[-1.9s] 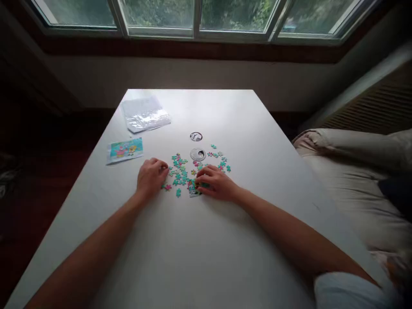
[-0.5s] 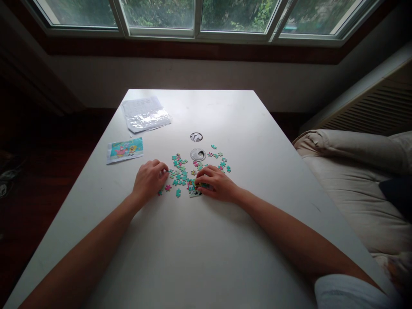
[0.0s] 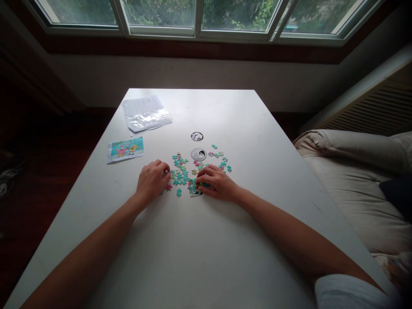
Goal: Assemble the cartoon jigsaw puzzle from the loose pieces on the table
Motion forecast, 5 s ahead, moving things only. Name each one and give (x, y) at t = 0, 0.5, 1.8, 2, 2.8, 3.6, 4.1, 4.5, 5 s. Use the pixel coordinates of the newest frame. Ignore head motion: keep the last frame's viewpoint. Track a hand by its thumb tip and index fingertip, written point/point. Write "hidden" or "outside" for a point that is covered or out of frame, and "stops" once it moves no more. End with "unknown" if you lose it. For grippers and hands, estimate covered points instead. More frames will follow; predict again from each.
partly assembled cartoon puzzle section: (196, 189) (196, 189) (196, 189) (196, 189) (196, 189) (201, 182) (212, 194) stops
small turquoise jigsaw piece: (221, 154) (221, 154) (221, 154) (221, 154) (221, 154) (226, 160) (206, 171) (200, 181) (200, 182)
left hand: (168, 173)/(169, 173) (168, 177)/(168, 176) (169, 174)/(169, 173) (169, 174)/(169, 173) (174, 179)/(177, 178) (194, 207)/(202, 199) (197, 219)/(209, 211) stops
right hand: (199, 188)/(197, 185) (202, 184)/(200, 183) (226, 161)/(223, 157) (226, 161)/(224, 158) (228, 160)/(224, 158) (227, 162)/(228, 160) (209, 173)/(206, 172) (203, 181)/(201, 182) (201, 182)/(199, 184)

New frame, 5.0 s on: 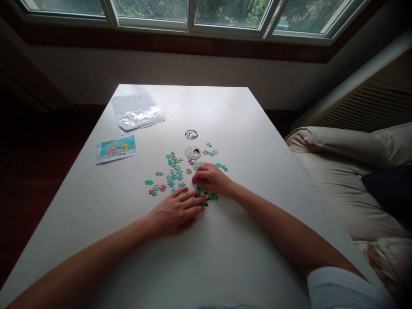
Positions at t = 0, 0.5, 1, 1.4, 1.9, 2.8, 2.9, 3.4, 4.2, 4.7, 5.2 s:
left hand: (193, 219)/(205, 210) (193, 219)/(205, 210) (194, 219)/(205, 210) (194, 219)/(205, 210) (194, 218)/(205, 210) (193, 218)/(205, 209) (193, 218)/(205, 209) (193, 217)/(205, 210) (193, 217)/(205, 210) (192, 214)/(203, 207) (161, 173)/(161, 171)
right hand: (196, 181)/(194, 183) (197, 178)/(193, 181) (195, 182)/(192, 182) (195, 182)/(192, 182) (195, 180)/(192, 181) (200, 180)/(195, 181) (200, 182)/(194, 181) (200, 183)/(196, 181) (197, 183)/(197, 184) (197, 185)/(193, 187) (207, 167)/(203, 169)

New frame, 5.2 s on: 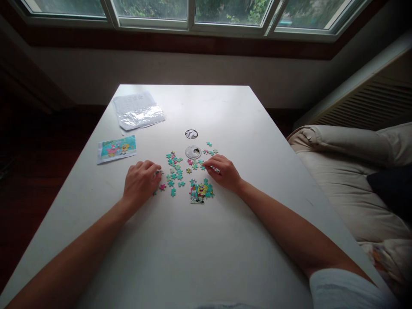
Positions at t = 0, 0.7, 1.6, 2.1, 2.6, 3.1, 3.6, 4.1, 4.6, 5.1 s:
small green jigsaw piece: (159, 173) (159, 173) (161, 177) (184, 181) (187, 185) (196, 179) stops
left hand: (161, 173)/(161, 170) (157, 174)/(158, 174) (157, 180)/(156, 180) (180, 183)/(179, 184) (184, 185)/(181, 189) (189, 202)/(195, 199) (189, 205)/(199, 198) stops
right hand: (207, 167)/(203, 168) (207, 169)/(202, 170) (206, 170)/(201, 171) (195, 178)/(193, 178) (190, 187)/(190, 187) (198, 178)/(201, 181) (198, 177)/(200, 180) stops

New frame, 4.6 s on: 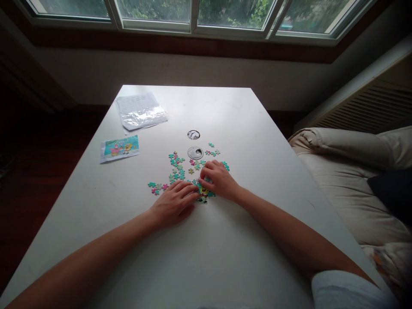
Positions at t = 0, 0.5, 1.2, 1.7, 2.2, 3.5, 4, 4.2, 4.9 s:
bunch of loose jigsaw pieces: (176, 172) (176, 172) (176, 172) (176, 172) (176, 172) (180, 169) (179, 163) (178, 161) (174, 158)
left hand: (193, 205)/(201, 198) (193, 204)/(201, 197) (190, 199)/(199, 193) (191, 199)/(198, 194) (190, 199)/(198, 194) (183, 187)/(184, 168) (183, 177)/(185, 159) unknown
right hand: (199, 180)/(203, 180) (199, 180)/(200, 179) (199, 185)/(193, 184) (198, 185)/(192, 183) (202, 178)/(196, 176) (221, 154)/(217, 156) stops

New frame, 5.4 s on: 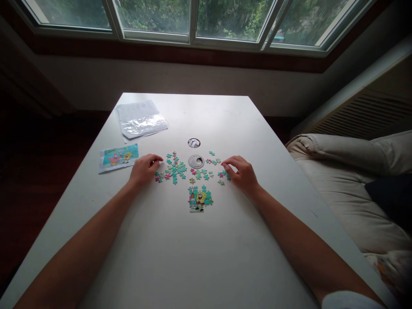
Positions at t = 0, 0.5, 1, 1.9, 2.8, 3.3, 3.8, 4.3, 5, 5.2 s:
partly assembled cartoon puzzle section: (200, 199) (200, 199) (200, 199) (200, 199) (205, 200) (213, 208) (214, 211) (214, 209) stops
left hand: (158, 162)/(162, 162) (160, 164)/(164, 163) (162, 167)/(166, 161) (173, 174)/(176, 161) (196, 206)/(205, 204) (204, 222)/(214, 214) (205, 220)/(210, 218) (203, 217)/(210, 215) stops
right hand: (226, 165)/(222, 167) (235, 162)/(227, 160) (233, 164)/(225, 164) (213, 177)/(211, 174) (215, 175)/(214, 175) (206, 183)/(204, 182) (204, 184)/(203, 183) (208, 184)/(208, 186) (210, 188)/(208, 187) (209, 188)/(206, 189)

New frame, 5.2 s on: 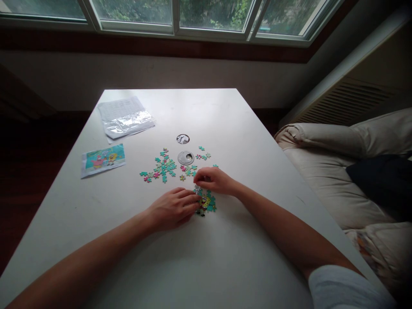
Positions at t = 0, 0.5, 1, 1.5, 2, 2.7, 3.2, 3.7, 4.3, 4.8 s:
small teal jigsaw piece: hidden hidden hidden hidden hidden hidden (201, 171) (201, 174) (201, 177) (196, 181)
left hand: (192, 212)/(201, 208) (193, 212)/(202, 208) (193, 212)/(202, 207) (193, 211)/(203, 207) (193, 211)/(203, 207) (193, 211)/(203, 207) (192, 210)/(202, 206) (190, 206)/(201, 200) stops
right hand: (198, 184)/(196, 185) (196, 183)/(194, 186) (195, 185)/(195, 185) (201, 167)/(199, 167) (199, 169)/(197, 169) (199, 171)/(196, 170) (203, 173)/(201, 171) (202, 176)/(204, 174) (202, 178)/(202, 177) (199, 179)/(197, 181)

